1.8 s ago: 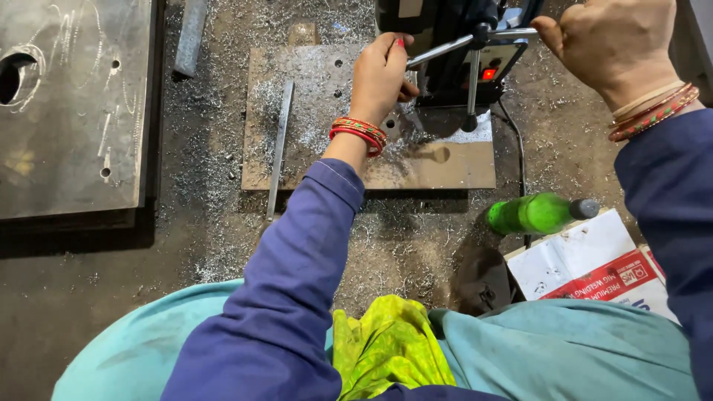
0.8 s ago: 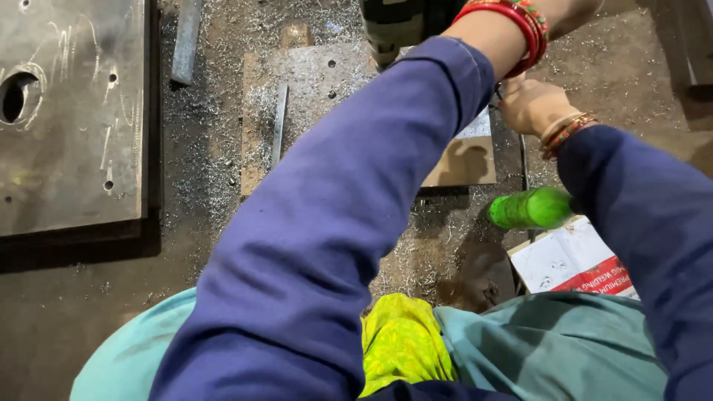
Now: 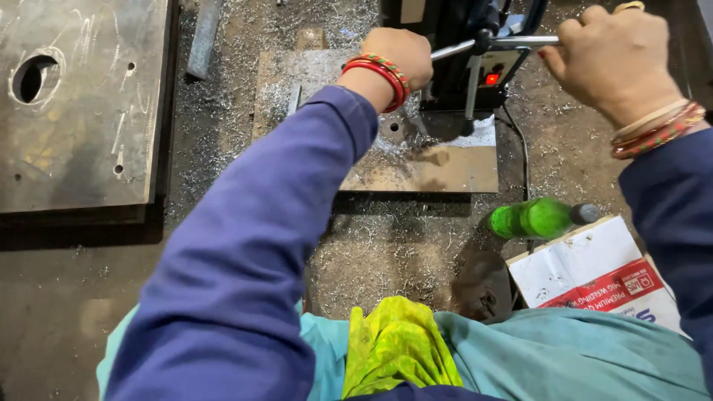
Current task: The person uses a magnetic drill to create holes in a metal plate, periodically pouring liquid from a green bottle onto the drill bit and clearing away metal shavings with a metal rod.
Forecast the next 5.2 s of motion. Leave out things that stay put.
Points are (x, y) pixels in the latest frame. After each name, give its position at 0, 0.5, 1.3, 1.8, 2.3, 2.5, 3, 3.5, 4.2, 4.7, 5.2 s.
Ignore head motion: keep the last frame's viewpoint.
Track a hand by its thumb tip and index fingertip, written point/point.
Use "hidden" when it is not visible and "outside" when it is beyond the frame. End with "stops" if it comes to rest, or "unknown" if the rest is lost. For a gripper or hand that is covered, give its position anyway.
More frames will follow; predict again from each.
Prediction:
three-spoke drill feed handle: (481, 42) (479, 47) (494, 67) (513, 60) (494, 42) (488, 48) (497, 43) (494, 43) stops
left hand: (416, 65)/(410, 65) (429, 71)/(405, 79) (510, 24)/(487, 26) unknown
right hand: (551, 54)/(585, 49) (539, 51)/(569, 35) (529, 108)/(549, 89) (513, 127)/(530, 113) (587, 81)/(593, 68) (579, 68)/(599, 51) (569, 48)/(600, 42) (568, 41)/(597, 36) (564, 41)/(594, 32) (563, 39)/(590, 27) (567, 35)/(587, 26)

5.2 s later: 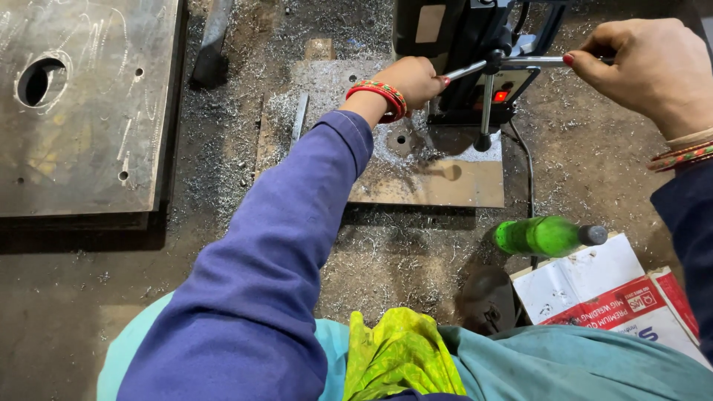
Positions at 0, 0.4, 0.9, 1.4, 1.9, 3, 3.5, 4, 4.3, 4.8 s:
green plastic bottle: (546, 236) (546, 236) (546, 236) (540, 241) (505, 234) (442, 217) (444, 227) (445, 232) stops
right hand: (570, 60)/(590, 51) (678, 67)/(673, 56) (571, 263)/(571, 224) (526, 266)/(536, 220) (501, 261)/(502, 217) (434, 206)/(437, 210) (436, 213)/(438, 226) (438, 218)/(441, 227) (439, 217)/(439, 227) (438, 220)/(441, 234)

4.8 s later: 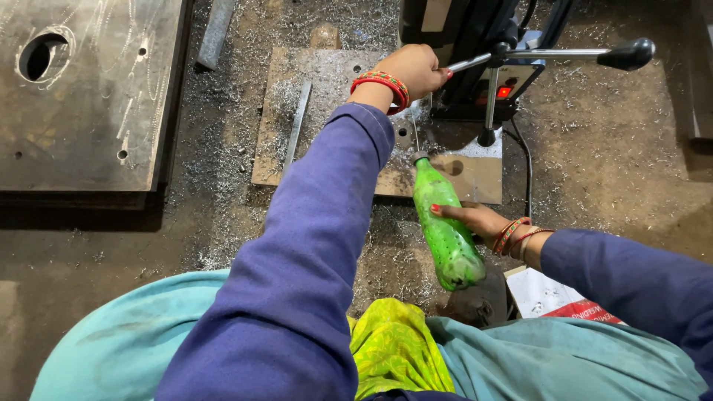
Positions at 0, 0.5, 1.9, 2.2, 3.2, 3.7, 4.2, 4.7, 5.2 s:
green plastic bottle: (444, 223) (442, 221) (408, 212) stops
right hand: (438, 211)/(440, 226) (436, 212)/(440, 222) (400, 222)/(408, 218) (404, 223)/(423, 218) (586, 67)/(623, 55) (583, 48)/(587, 71) (583, 43)/(573, 54) (581, 48)/(569, 51) (578, 46)/(570, 49)

